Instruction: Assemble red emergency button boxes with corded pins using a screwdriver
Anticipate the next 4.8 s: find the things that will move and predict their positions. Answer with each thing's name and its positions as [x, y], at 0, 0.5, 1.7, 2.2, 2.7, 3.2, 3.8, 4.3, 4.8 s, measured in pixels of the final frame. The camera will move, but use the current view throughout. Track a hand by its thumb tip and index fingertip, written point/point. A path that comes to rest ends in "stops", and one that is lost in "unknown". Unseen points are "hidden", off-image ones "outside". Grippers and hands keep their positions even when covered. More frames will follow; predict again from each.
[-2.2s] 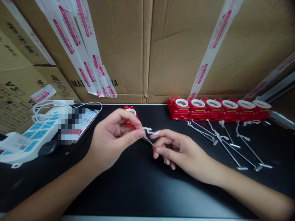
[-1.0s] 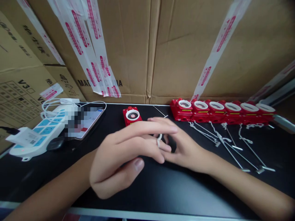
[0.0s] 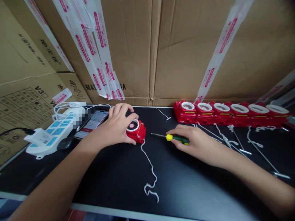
red emergency button box: [136, 131] [146, 124] [147, 129] [147, 128] [146, 128] [137, 128] [132, 131] [136, 130] [139, 133]
green and yellow screwdriver: [172, 138] [193, 120] [196, 122] [197, 121] [195, 123] [180, 128] [175, 135] [183, 136] [183, 138]
left hand: [135, 142]/[138, 120] [150, 140]/[144, 115] [151, 144]/[146, 118] [151, 143]/[146, 117] [150, 142]/[146, 117] [139, 142]/[138, 117] [136, 145]/[135, 121] [141, 145]/[140, 122] [144, 148]/[142, 123]
right hand: [172, 140]/[166, 137] [198, 109]/[202, 109] [203, 109]/[212, 109] [204, 109]/[210, 110] [202, 114]/[211, 112] [185, 131]/[184, 122] [189, 140]/[177, 135] [189, 144]/[186, 133] [185, 139]/[187, 136]

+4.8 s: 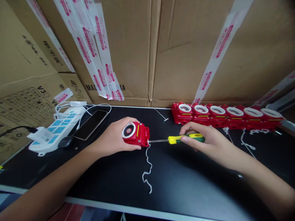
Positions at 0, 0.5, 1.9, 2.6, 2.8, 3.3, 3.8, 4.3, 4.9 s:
red emergency button box: [136, 134] [148, 131] [139, 134] stops
green and yellow screwdriver: [178, 139] [187, 132] [181, 137] [179, 138] [178, 138] [178, 133] [177, 134] [179, 137] [179, 133]
left hand: [141, 148]/[140, 124] [152, 145]/[149, 122] [143, 145]/[141, 124] [142, 145]/[141, 124] [142, 144]/[141, 123] [143, 146]/[141, 123] [142, 143]/[139, 122] [143, 144]/[140, 123] [143, 146]/[141, 123]
right hand: [179, 141]/[181, 137] [195, 133]/[198, 128] [193, 126]/[203, 145] [181, 136]/[189, 144] [182, 133]/[187, 142] [183, 139]/[181, 130] [180, 130]/[179, 126] [186, 126]/[179, 125] [181, 136]/[180, 123]

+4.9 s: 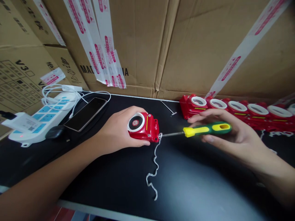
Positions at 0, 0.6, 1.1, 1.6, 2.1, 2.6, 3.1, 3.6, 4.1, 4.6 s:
right hand: [200, 135]/[199, 118] [210, 126]/[201, 120] [210, 122]/[199, 120] [211, 122]/[197, 123] [206, 133]/[201, 121] [202, 129]/[199, 117] [224, 118]/[205, 121] [228, 122]/[204, 110] [214, 132]/[203, 106] [209, 126]/[200, 108]

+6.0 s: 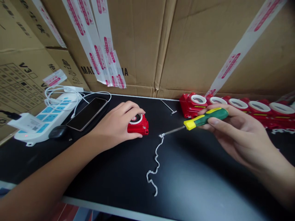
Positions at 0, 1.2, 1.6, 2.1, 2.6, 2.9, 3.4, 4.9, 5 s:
red emergency button box: [138, 125] [129, 126] [129, 126] [129, 126] [129, 126] [129, 126] [131, 127] [144, 131] [144, 131]
green and yellow screwdriver: [195, 122] [188, 125] [216, 149] [193, 168] [193, 168] [197, 149] [189, 154] [217, 121] [214, 124]
white cord: [158, 165] [158, 165] [158, 165] [152, 175] [152, 174] [152, 169] [184, 138] stops
small silver screw: [161, 136] [154, 136] [152, 137] [166, 142] [180, 146] [188, 149] stops
left hand: [141, 134]/[146, 114] [151, 136]/[151, 138] [150, 134]/[149, 140] [168, 152]/[161, 157] [168, 150]/[162, 155] [162, 143]/[156, 145] [135, 128]/[132, 107] [144, 144]/[144, 120] [144, 143]/[144, 122]
right hand: [207, 119]/[207, 109] [199, 124]/[199, 115] [198, 119]/[193, 119] [164, 153]/[168, 152] [171, 161]/[168, 149] [175, 161]/[178, 149] [175, 155]/[175, 156] [202, 122]/[197, 111] unknown

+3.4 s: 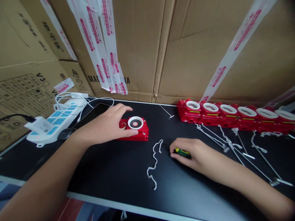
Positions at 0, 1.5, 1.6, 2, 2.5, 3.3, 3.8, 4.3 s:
red emergency button box: [134, 129] [144, 132] [144, 132] [144, 130] [145, 132] [147, 136] [154, 143] [157, 144]
green and yellow screwdriver: [184, 153] [207, 124] [205, 127] [197, 136] [182, 131] [199, 111] [201, 127] [201, 128]
white cord: [154, 165] [154, 165] [154, 165] [154, 165] [172, 134] [162, 116] stops
left hand: [136, 130]/[134, 111] [145, 145]/[144, 123] [144, 144]/[145, 125] [142, 140]/[144, 126] unknown
right hand: [172, 155]/[172, 156] [195, 125]/[191, 115] unknown

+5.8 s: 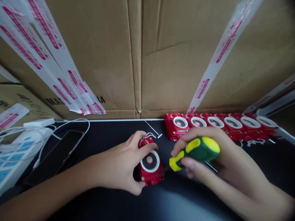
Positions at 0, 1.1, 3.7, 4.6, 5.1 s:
red emergency button box: [150, 163] [156, 163] [157, 164] stops
green and yellow screwdriver: [187, 155] [200, 170] [191, 181] [193, 200] [190, 189]
left hand: [143, 186]/[158, 148] [150, 181]/[157, 150] [151, 182]/[159, 151] stops
right hand: [182, 166]/[179, 143] [190, 170]/[194, 155] [185, 194]/[181, 174] [217, 217]/[194, 214] [189, 218]/[195, 176]

